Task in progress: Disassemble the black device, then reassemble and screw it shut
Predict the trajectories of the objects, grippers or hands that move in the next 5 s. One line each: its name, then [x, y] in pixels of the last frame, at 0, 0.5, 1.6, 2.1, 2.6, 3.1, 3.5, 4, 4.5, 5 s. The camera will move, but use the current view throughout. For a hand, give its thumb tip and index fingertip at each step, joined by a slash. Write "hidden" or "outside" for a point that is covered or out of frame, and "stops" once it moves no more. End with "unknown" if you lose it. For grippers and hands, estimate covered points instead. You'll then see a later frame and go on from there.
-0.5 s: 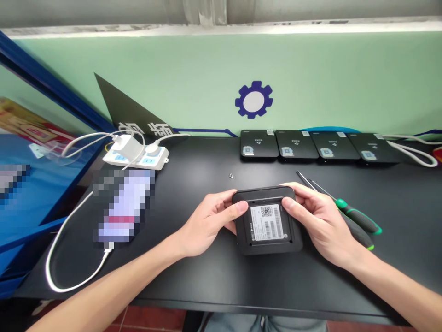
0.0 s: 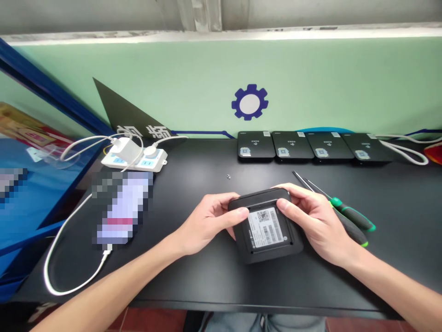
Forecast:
black square device with white label: [266, 226] [260, 210] [262, 235] [262, 231] [259, 230] [255, 217] [260, 205] [259, 219] [258, 217] [259, 221]
left hand: [257, 214]/[254, 219] [251, 208]/[248, 201] [260, 221]/[268, 208] [257, 215]/[259, 208] [254, 208]/[259, 206] [246, 195]/[250, 194] [255, 209]/[248, 187] [259, 254]/[263, 190] [257, 250]/[264, 193] [261, 258]/[268, 203]
right hand: [274, 202]/[266, 202] [281, 195]/[270, 201] [274, 210]/[274, 224] [276, 203]/[267, 214] [271, 213]/[267, 219] [271, 210]/[253, 207] [273, 204]/[266, 196] [265, 212]/[254, 204] [286, 186]/[279, 180] [344, 203]/[345, 201]

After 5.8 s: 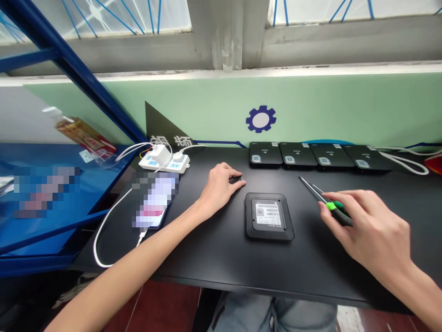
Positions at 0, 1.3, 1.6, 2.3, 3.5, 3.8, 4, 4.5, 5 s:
small silver screw: [240, 180] [240, 180] [240, 180] hidden [277, 199] [275, 200] [276, 199] [278, 199] hidden
left hand: [243, 182]/[243, 177] [243, 170]/[241, 173] [244, 164]/[237, 166] [235, 164]/[232, 161] [252, 173]/[246, 169] [252, 173]/[246, 170] [252, 174]/[247, 170] [252, 172]/[247, 170] [271, 189]/[270, 178]
right hand: [322, 205]/[327, 196] [282, 189]/[278, 189] [248, 187]/[250, 179] unknown

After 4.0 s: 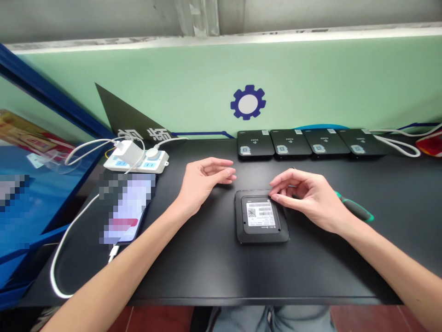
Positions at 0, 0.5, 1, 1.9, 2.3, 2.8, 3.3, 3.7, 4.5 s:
small silver screw: hidden hidden [259, 194] [255, 203] [263, 205] [262, 192] [268, 202] [267, 207] [275, 225]
left hand: [240, 171]/[234, 166] [239, 170]/[235, 166] [264, 191]/[262, 176] [262, 189]/[258, 174] [261, 196]/[253, 184] [255, 194]/[254, 185] [257, 219]/[257, 200] [255, 225]/[260, 210] [251, 239]/[260, 216]
right hand: [271, 197]/[270, 188] [271, 197]/[270, 191] [266, 200]/[257, 193] [264, 201]/[266, 204] [266, 205]/[268, 202] [270, 200]/[264, 197] [267, 214]/[272, 208] [268, 219]/[272, 210] [278, 236]/[279, 230]

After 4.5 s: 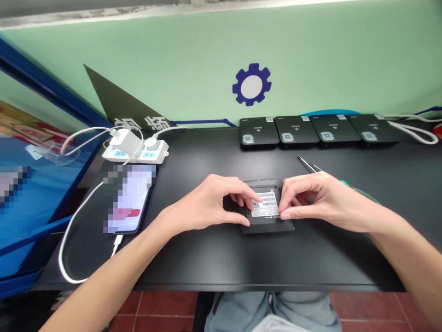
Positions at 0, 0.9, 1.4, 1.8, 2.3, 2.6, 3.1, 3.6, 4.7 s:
black square device with white label: [266, 207] [266, 207] [266, 207] [266, 207] [266, 207] [266, 207] [267, 206] [262, 196] [261, 199]
black and lime-green screwdriver: [307, 166] [307, 166] [307, 166] [307, 166] [307, 166] [307, 166] hidden hidden [336, 195]
left hand: [254, 229]/[263, 206] [254, 230]/[260, 207] [256, 228]/[261, 207] [255, 229]/[260, 208] [253, 229]/[260, 207] [257, 226]/[261, 202] [270, 243]/[276, 181] [263, 227]/[264, 167] [262, 230]/[267, 174]
right hand: [283, 226]/[283, 219] [281, 225]/[283, 223] [283, 224]/[285, 220] [282, 224]/[284, 220] [280, 227]/[282, 223] [279, 216]/[282, 217] [280, 181]/[277, 182] [288, 171]/[282, 170] [341, 207]/[341, 192]

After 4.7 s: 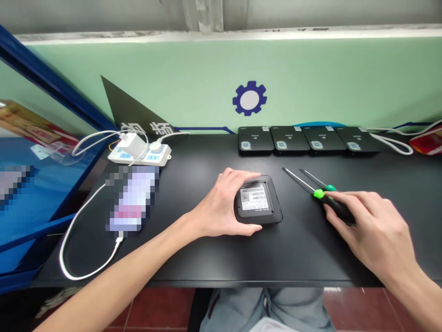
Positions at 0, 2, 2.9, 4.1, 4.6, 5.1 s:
black and lime-green screwdriver: [325, 198] hidden hidden hidden [285, 161] [282, 162]

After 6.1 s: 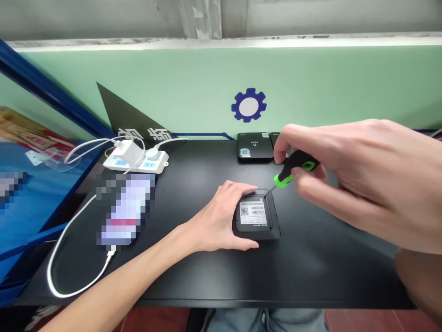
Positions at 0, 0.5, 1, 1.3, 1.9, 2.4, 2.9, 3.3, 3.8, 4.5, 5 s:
left hand: [257, 248]/[259, 191] [261, 226]/[256, 186] [250, 192]/[251, 181] [235, 176]/[234, 175] [255, 248]/[261, 184] [257, 246]/[261, 183] [257, 247]/[261, 183] [257, 248]/[261, 183] [259, 249]/[260, 183] [260, 249]/[259, 183] [257, 243]/[256, 180]
right hand: [288, 172]/[290, 169] [288, 173]/[292, 169] [284, 177]/[293, 173] [286, 176]/[290, 172] [288, 173]/[292, 169] [282, 166]/[293, 168] [279, 170]/[291, 169] [283, 168]/[295, 168] [282, 170]/[294, 168] [282, 172]/[305, 172] unknown

